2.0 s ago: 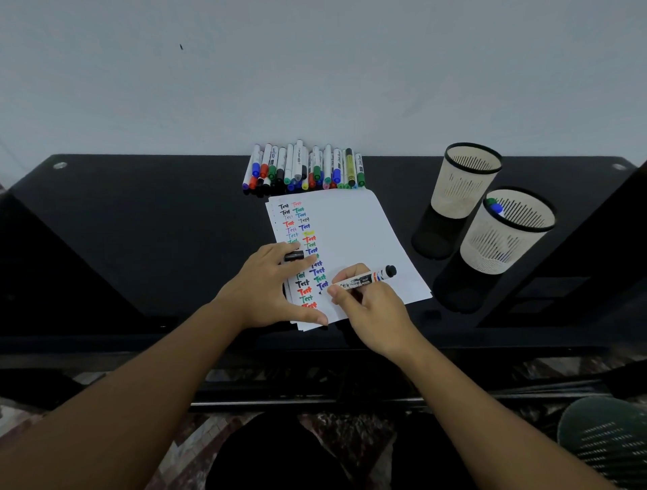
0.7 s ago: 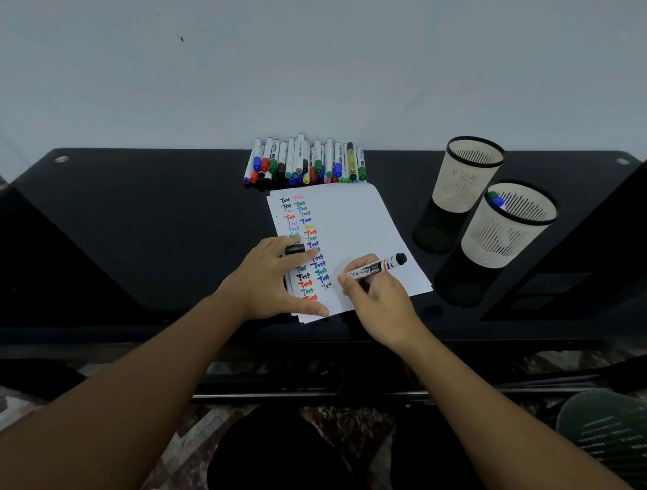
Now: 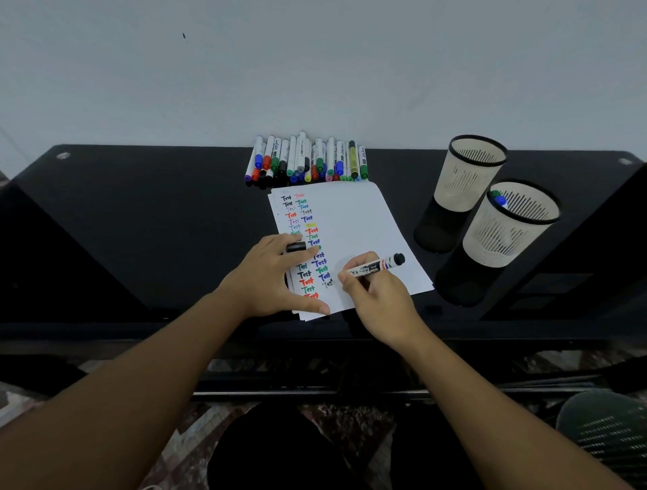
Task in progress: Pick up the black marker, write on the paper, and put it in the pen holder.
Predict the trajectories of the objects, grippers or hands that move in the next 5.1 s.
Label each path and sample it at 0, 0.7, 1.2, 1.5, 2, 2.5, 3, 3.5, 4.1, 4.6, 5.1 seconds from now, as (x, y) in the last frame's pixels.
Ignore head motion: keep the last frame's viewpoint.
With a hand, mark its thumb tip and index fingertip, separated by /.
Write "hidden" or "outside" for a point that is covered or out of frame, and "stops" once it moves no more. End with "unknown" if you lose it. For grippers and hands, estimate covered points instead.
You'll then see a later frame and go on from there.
white marker with black cap: (371, 267) (372, 267) (366, 268) (366, 270) (385, 268) (345, 227) (328, 252) (322, 236) (352, 214) (405, 191) (545, 121)
left hand: (324, 304)/(315, 247) (324, 305)/(316, 246) (324, 305)/(316, 247) (324, 305)/(316, 247) (299, 255)/(292, 224) (291, 253)/(294, 240) (295, 257)/(300, 241) (309, 263)/(288, 212) (318, 274)/(302, 237) stops
right hand: (343, 270)/(346, 283) (340, 273)/(342, 285) (338, 274)/(342, 285) (338, 276)/(342, 284) (357, 262)/(350, 254) (345, 235)/(350, 208) (332, 250)/(326, 244) (329, 239)/(309, 205) (358, 227)/(330, 207) (389, 199)/(386, 213) (525, 132)/(534, 140)

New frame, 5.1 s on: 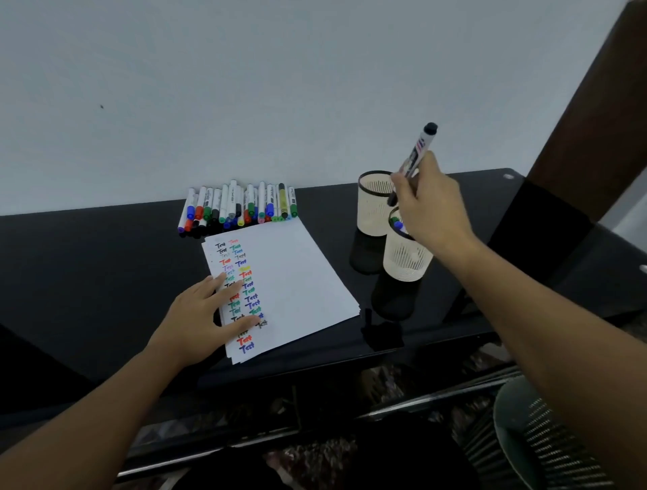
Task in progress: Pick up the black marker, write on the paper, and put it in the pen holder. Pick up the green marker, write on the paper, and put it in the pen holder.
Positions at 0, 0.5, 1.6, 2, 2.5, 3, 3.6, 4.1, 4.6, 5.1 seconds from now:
white marker with black cap: (414, 160) (407, 216) stops
white marker with green cap: (292, 200) (292, 200) (291, 199) (301, 201) (308, 200) (259, 249) (250, 272) (249, 273) (282, 288) (292, 264)
left hand: (252, 318)/(238, 281) (253, 318)/(238, 281) (239, 286)/(229, 260) (239, 286)/(229, 260) (239, 286)/(228, 260) (238, 285)/(223, 257) (235, 286)/(226, 261) (227, 283)/(228, 269) (225, 294)/(224, 272) (255, 332)/(254, 292)
right hand: (397, 172)/(406, 176) (400, 199)/(416, 193) (302, 216)/(291, 204) (301, 215)/(302, 213) (315, 201)/(314, 191) (256, 253)/(247, 237) (247, 274)/(259, 276) (247, 275)/(242, 259) (290, 286)/(261, 265) (277, 271)/(269, 273)

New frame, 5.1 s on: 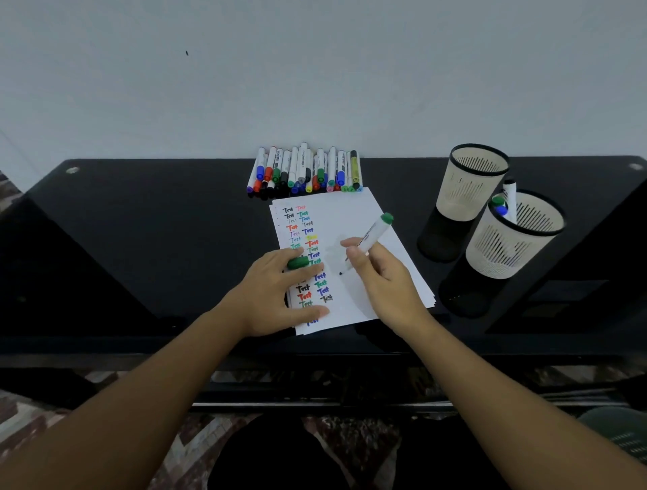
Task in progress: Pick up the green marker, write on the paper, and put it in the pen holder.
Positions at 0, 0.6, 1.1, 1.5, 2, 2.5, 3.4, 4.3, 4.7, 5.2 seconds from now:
white marker with green cap: (369, 240) (370, 289) (364, 293) (362, 294) (368, 291) (370, 290) (368, 290) (369, 290) (381, 279) (343, 250)
left hand: (321, 306)/(320, 264) (324, 322)/(319, 264) (324, 325)/(319, 264) (324, 325)/(319, 264) (324, 325)/(319, 264) (324, 324)/(320, 264) (324, 324)/(319, 265) (325, 322)/(320, 264) (299, 273)/(296, 255) (293, 269)/(295, 255)
right hand: (353, 246)/(342, 246) (341, 288)/(341, 293) (342, 296)/(337, 303) (340, 296)/(338, 307) (345, 293)/(342, 306) (347, 293)/(345, 307) (348, 293)/(347, 307) (348, 292)/(347, 303) (357, 278)/(350, 271) (343, 259)/(341, 227)

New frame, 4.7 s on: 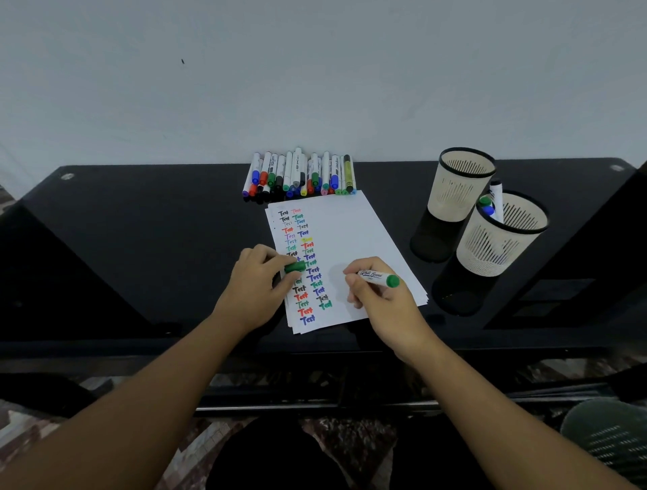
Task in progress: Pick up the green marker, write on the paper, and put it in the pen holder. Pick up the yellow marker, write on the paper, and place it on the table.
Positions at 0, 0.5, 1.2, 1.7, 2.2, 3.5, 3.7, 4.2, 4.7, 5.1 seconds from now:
white marker with green cap: (375, 278) (338, 251) (319, 267) (319, 254) (346, 258) (536, 177) (517, 186) (503, 198) (490, 209) (490, 209)
left hand: (295, 274)/(292, 256) (290, 271)/(291, 257) (293, 276)/(296, 259) (306, 280)/(289, 240) (307, 283)/(293, 252) (320, 298)/(307, 254) (320, 297)/(306, 253) (319, 284)/(301, 247) (305, 267)/(293, 234) (303, 264)/(295, 234)
right hand: (352, 277)/(345, 271) (338, 260)/(336, 228) (328, 266)/(318, 257) (327, 257)/(304, 227) (343, 261)/(323, 235) (523, 181)/(541, 190) (505, 190)/(522, 191) (429, 176)/(432, 180) (364, 202)/(359, 189) (343, 193)/(342, 183)

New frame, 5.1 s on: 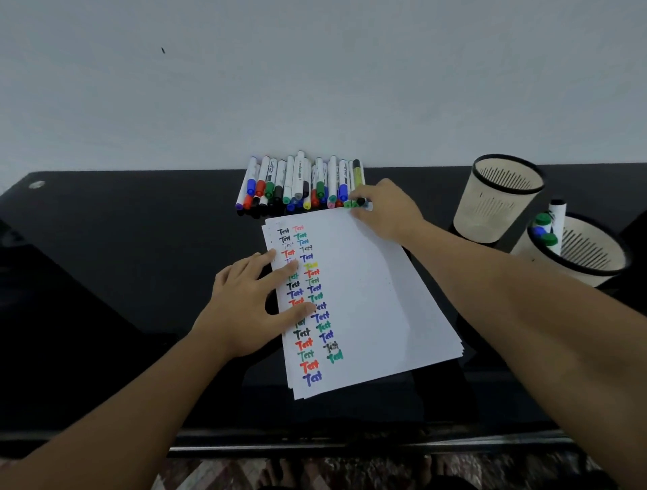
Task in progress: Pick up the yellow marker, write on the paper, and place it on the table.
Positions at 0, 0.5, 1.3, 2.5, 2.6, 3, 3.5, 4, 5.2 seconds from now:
yellow marker with black cap: (358, 179) (364, 176) (315, 282) (332, 278) (346, 256) (367, 300) (399, 344) (391, 348) (379, 328)
left hand: (307, 304)/(296, 260) (304, 296)/(291, 252) (293, 297)/(289, 281) (290, 300)/(285, 284) (293, 301)/(287, 286) (317, 331)/(323, 280) (326, 387)/(325, 302) (328, 385)/(324, 301) (288, 309)/(287, 288)
right hand: (353, 207)/(351, 195) (379, 180)/(383, 180) (323, 291)/(323, 268) (320, 279)/(319, 262) (348, 263)/(329, 237) (371, 314)/(369, 294) (357, 347)/(360, 348) (355, 355)/(353, 362) (385, 342)/(363, 288)

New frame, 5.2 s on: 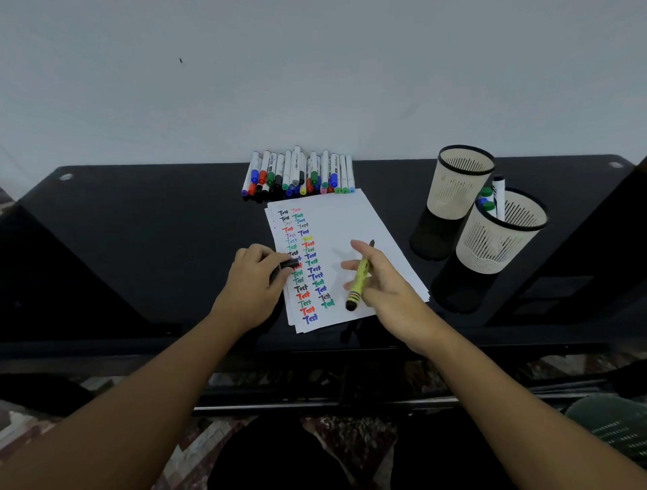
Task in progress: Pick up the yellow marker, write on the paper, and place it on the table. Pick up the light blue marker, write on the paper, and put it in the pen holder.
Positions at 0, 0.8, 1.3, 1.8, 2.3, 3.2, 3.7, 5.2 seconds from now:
yellow marker with black cap: (360, 279) (329, 260) (322, 263) (320, 265) hidden hidden hidden (415, 232)
slim white marker with light blue cap: (350, 174) (350, 174) (350, 174) (350, 174) (350, 174) (350, 174) (350, 174) (330, 222)
left hand: (288, 269)/(287, 255) (287, 270)/(289, 255) (289, 273)/(292, 255) (289, 275)/(291, 257) (309, 282)/(290, 241) (301, 258)/(286, 228) (300, 256)/(287, 228) (296, 252)/(284, 227)
right hand: (365, 288)/(347, 246) (336, 261)/(325, 252) (327, 264)/(316, 255) (321, 266)/(317, 259) (332, 246)/(307, 214) (406, 233)/(403, 210) (362, 192)/(356, 179) (337, 227)/(335, 219)

